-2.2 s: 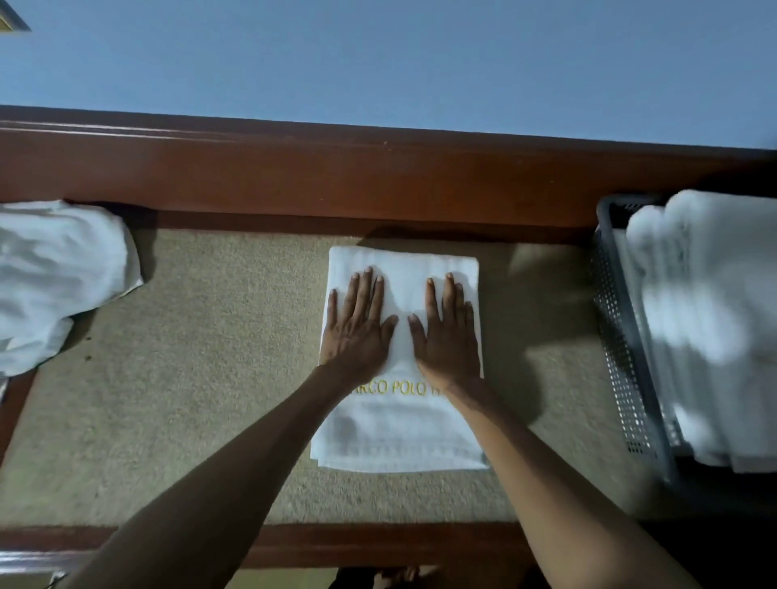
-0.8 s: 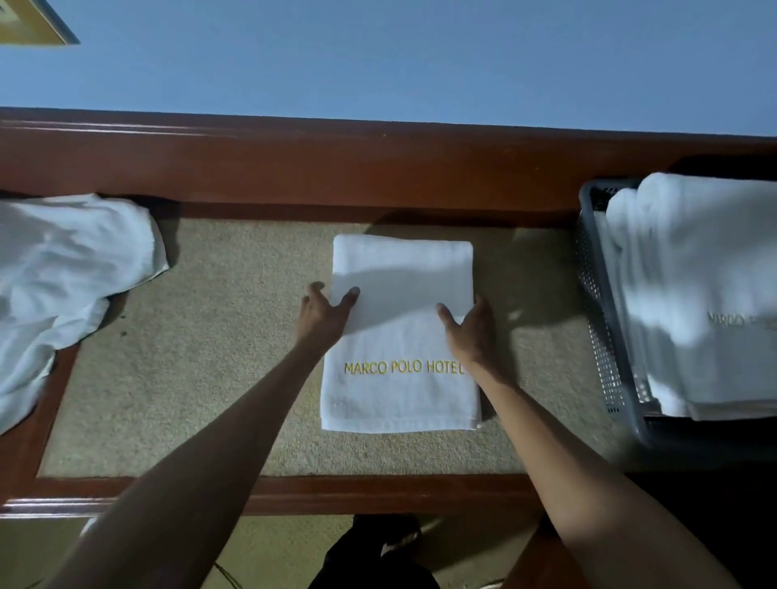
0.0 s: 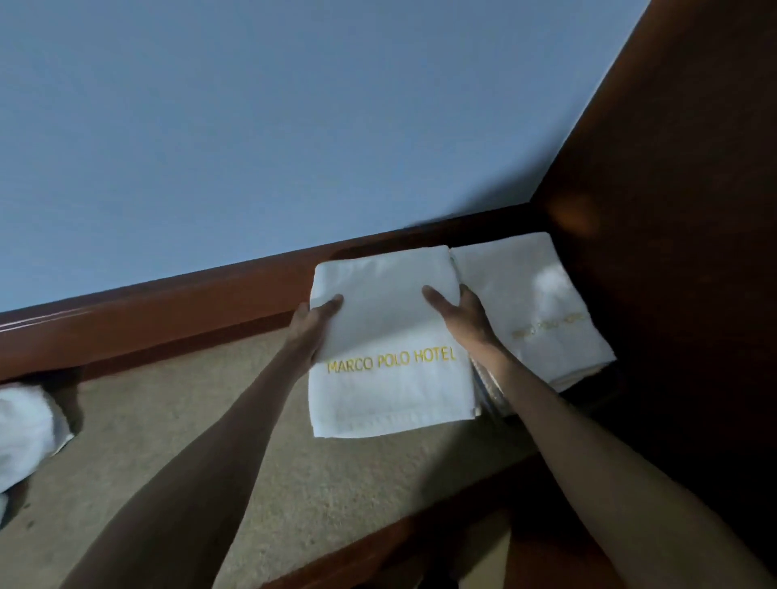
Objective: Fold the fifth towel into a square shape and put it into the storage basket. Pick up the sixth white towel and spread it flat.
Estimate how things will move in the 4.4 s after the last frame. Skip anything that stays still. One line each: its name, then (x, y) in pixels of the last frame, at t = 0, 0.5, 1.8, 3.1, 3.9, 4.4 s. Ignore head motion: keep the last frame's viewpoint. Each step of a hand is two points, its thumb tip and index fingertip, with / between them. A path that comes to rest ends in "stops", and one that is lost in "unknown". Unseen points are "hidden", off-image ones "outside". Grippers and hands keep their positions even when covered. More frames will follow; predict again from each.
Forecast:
folded white towel with gold lettering: (390, 342) (556, 294) (516, 295) stops
left hand: (344, 299)/(332, 309) (527, 253)/(495, 261) (466, 272)/(459, 277) outside outside outside
right hand: (427, 290)/(433, 288) (606, 237)/(606, 246) (540, 267)/(533, 240) outside outside outside

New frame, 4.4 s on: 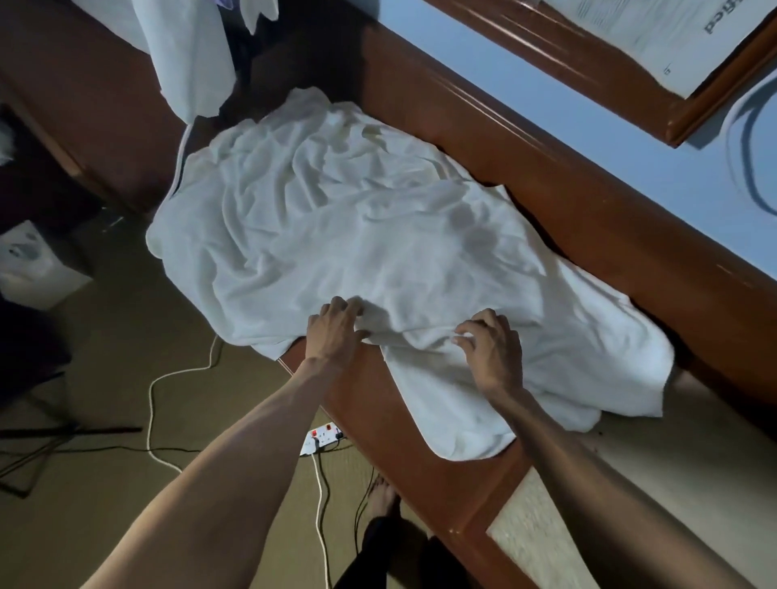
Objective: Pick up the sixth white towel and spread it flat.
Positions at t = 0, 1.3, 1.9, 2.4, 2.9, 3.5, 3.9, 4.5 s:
loose white towel: (376, 273) outside hidden outside outside outside outside outside
left hand: (363, 330)/(357, 311) outside unknown

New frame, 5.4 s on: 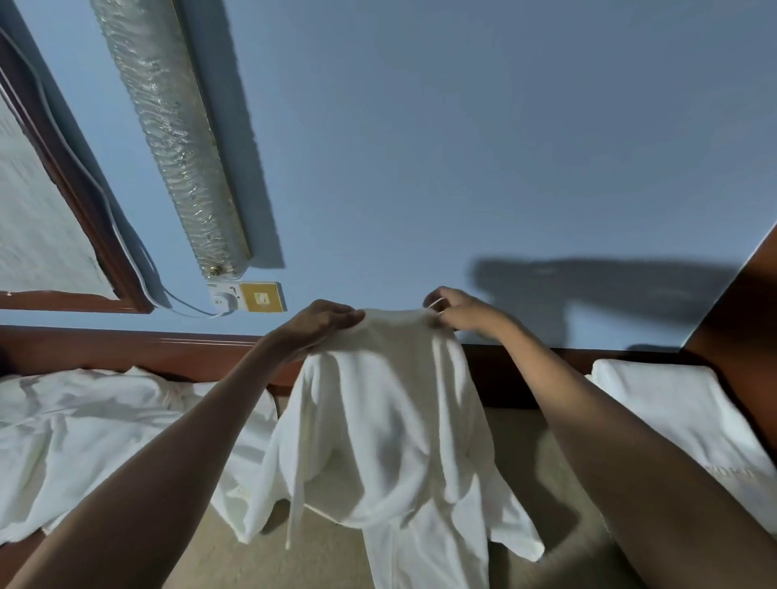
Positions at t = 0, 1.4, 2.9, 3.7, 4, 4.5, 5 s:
loose white towel: (388, 437) (393, 416) (398, 376) (410, 364) (407, 403) (426, 392) (419, 367)
left hand: (365, 313)/(358, 336) (371, 278)/(372, 288) (350, 251)/(329, 268) (335, 219)/(330, 210) (384, 203)/(384, 200) (381, 190)/(364, 212) (287, 221)/(278, 231)
right hand: (427, 321)/(422, 309) (390, 276)/(393, 295) (446, 193)/(470, 208) (439, 211)/(455, 198) (373, 256)/(379, 259) (418, 209)/(415, 232) (431, 212)/(429, 218)

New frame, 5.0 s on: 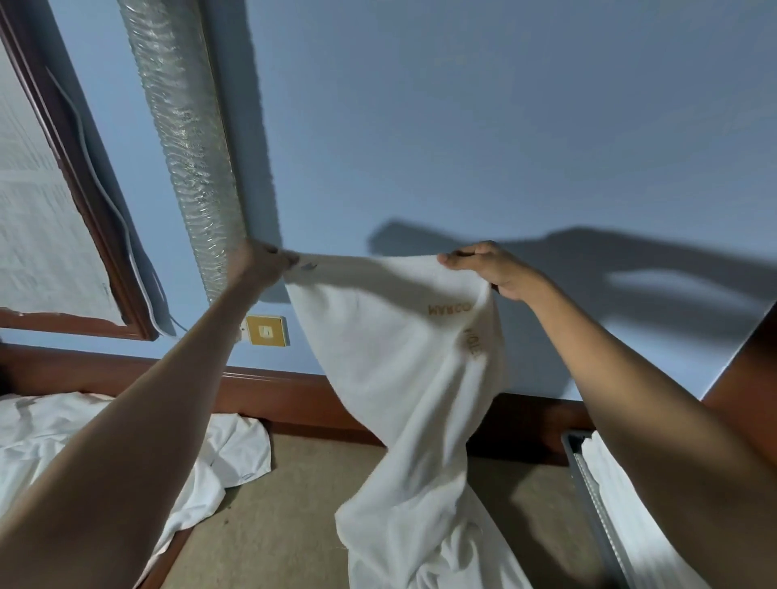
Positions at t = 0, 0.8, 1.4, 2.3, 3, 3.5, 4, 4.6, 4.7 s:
loose white towel: (419, 419) (413, 414) (403, 417) (388, 439) (382, 424) (374, 411) (386, 414) (388, 431) (389, 430)
left hand: (296, 261)/(286, 270) (369, 267)/(371, 288) (366, 316)/(373, 304) (381, 314)/(383, 315) (367, 287)/(367, 289) (369, 254)/(366, 269) (307, 245)/(309, 256) (387, 310)/(392, 291) (397, 298)/(386, 303)
right hand: (438, 260)/(435, 265) (426, 275)/(428, 284) (400, 282)/(409, 289) (381, 292)/(389, 301) (404, 283)/(402, 286) (380, 276)/(382, 282) (374, 278)/(375, 289) (391, 285)/(410, 297) (395, 290)/(404, 296)

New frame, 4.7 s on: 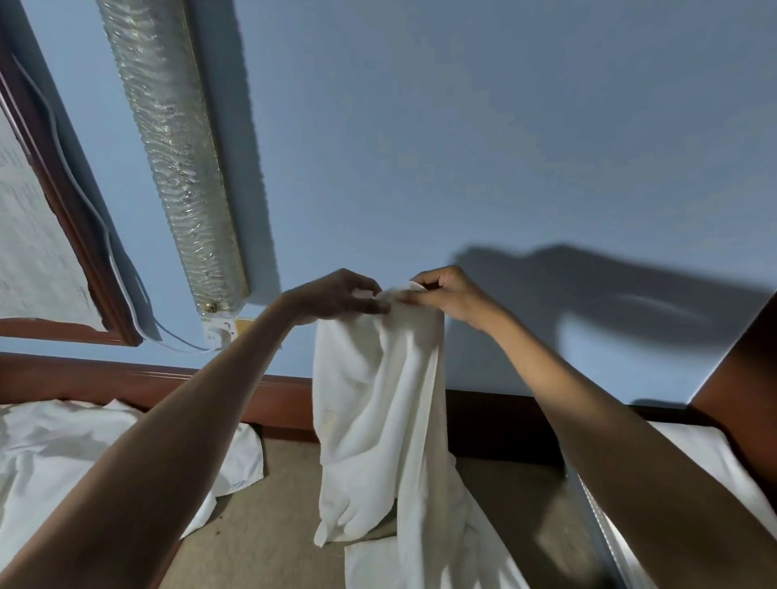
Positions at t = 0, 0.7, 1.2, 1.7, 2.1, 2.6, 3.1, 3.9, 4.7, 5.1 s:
loose white towel: (391, 443) (390, 441) (394, 437) (396, 436) (403, 433) (398, 420) (412, 425) (426, 426) (413, 403) (411, 417)
left hand: (397, 306)/(385, 309) (316, 295)/(302, 290) (388, 275)/(370, 293) (344, 292)/(328, 281) (391, 286)/(381, 296) (351, 274)/(338, 278) (404, 278)/(388, 289) (411, 317)/(400, 323) (365, 250)/(360, 258) (370, 262)/(366, 276)
right hand: (395, 297)/(404, 303) (409, 325)/(427, 342) (408, 326)/(413, 320) (416, 300)/(408, 308) (411, 327)/(419, 318) (428, 312)/(428, 327) (428, 330)/(436, 322) (420, 303)/(436, 304) (489, 362)/(505, 368) (477, 372)/(485, 381)

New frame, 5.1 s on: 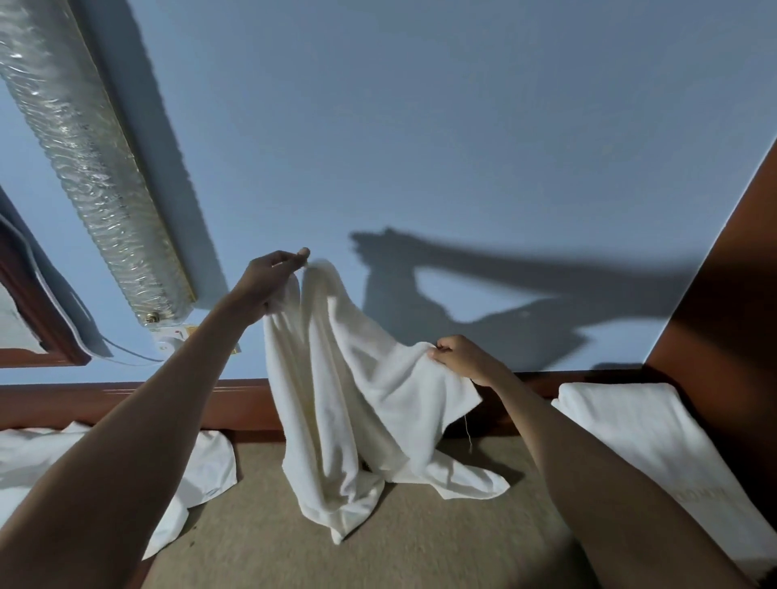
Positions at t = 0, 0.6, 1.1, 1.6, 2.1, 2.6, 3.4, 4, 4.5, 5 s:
loose white towel: (364, 407) (370, 435) (363, 428) (326, 403) (294, 347) (250, 374) (209, 376) (252, 428) outside outside
left hand: (306, 254)/(304, 269) (373, 364)/(369, 341) (342, 324)/(341, 331) (270, 230)/(279, 234) (126, 114)/(140, 114) outside outside outside outside outside
right hand: (430, 355)/(438, 362) (386, 322)/(383, 314) (383, 330)/(381, 331) (326, 261)/(340, 285) (338, 206)/(346, 207) (370, 235)/(397, 229) (414, 174)/(433, 171) (517, 219)/(524, 232) (766, 298)/(723, 289) (705, 428)/(707, 442)

